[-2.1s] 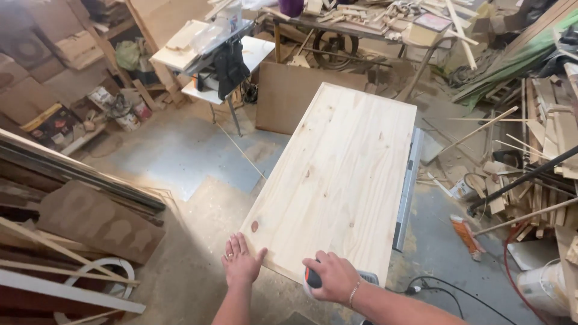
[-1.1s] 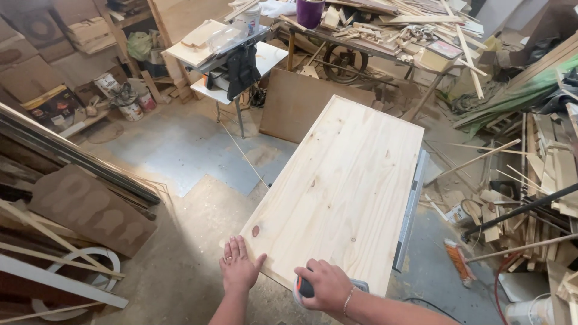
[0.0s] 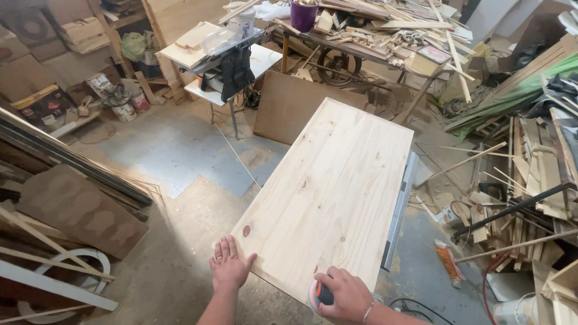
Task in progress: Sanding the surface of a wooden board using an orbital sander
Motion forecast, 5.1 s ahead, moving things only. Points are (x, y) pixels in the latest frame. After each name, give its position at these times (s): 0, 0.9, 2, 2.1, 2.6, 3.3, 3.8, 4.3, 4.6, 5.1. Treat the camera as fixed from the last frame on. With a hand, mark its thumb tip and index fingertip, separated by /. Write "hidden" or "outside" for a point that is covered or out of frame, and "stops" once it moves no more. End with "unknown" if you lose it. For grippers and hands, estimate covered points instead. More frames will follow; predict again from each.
grey and orange orbital sander: (325, 295) (290, 280) (324, 290) (330, 291) (301, 286) (275, 266) (312, 289) (321, 292) (293, 283) (270, 265)
right hand: (320, 307)/(317, 282) (284, 289)/(282, 266) (320, 301)/(317, 277) (326, 302)/(323, 278) (298, 296)/(295, 272) (271, 275)/(269, 253) (308, 300)/(306, 276) (317, 303)/(314, 279) (289, 295)/(287, 270) (269, 278)/(266, 254)

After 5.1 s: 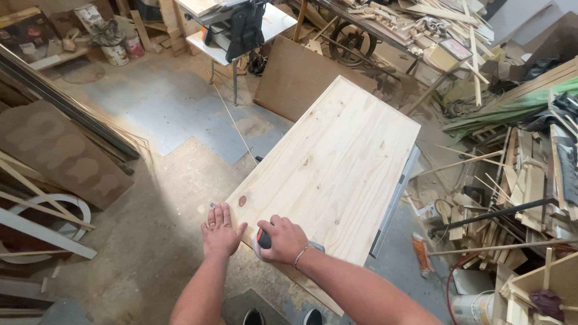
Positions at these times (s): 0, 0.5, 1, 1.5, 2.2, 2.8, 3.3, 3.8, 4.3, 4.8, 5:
grey and orange orbital sander: (265, 240) (284, 258) (309, 271) (274, 253) (284, 257) (336, 276) (339, 218) (340, 245) (359, 232) (373, 202) (373, 204)
left hand: (247, 223)/(226, 206) (244, 221)/(224, 203) (244, 221)/(224, 203) (245, 221)/(224, 205) (243, 221)/(223, 205) (244, 221)/(224, 205) (244, 222)/(223, 206) (305, 256)/(292, 231) (321, 265)/(305, 234) (350, 243)/(329, 220) (369, 278)/(352, 249)
right hand: (262, 252)/(262, 228) (279, 267)/(279, 243) (306, 281)/(304, 258) (270, 264)/(269, 238) (279, 269)/(278, 244) (332, 288)/(333, 261) (335, 222)/(340, 201) (336, 254)/(339, 230) (356, 239)/(359, 217) (370, 201)/(374, 184) (373, 205)/(371, 185)

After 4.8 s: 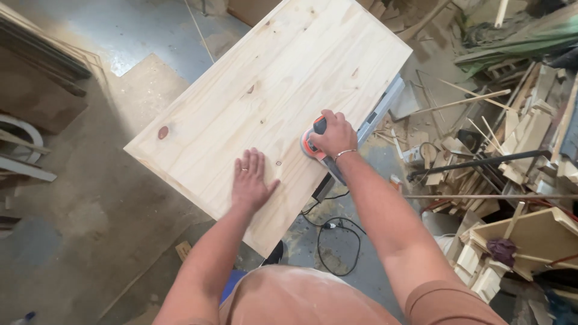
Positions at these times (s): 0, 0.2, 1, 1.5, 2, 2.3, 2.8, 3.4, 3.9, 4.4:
grey and orange orbital sander: (318, 138) (316, 140) (268, 205) (227, 204) (202, 207) (200, 197) (194, 197) (187, 193) (183, 198) (186, 206)
left hand: (280, 183)/(261, 155) (295, 221)/(283, 189) (184, 178)/(157, 161) (209, 210)/(183, 185) (183, 182)/(159, 162) (177, 180)/(155, 161) (171, 179)/(152, 160) (170, 178)/(151, 160) (169, 179)/(151, 160) (164, 178)/(157, 159)
right hand: (313, 137)/(322, 116) (314, 142)/(318, 117) (267, 218)/(260, 192) (224, 216)/(224, 184) (202, 219)/(197, 187) (201, 209)/(197, 178) (195, 208)/(188, 177) (188, 203)/(182, 173) (186, 209)/(178, 180) (190, 216)/(178, 188)

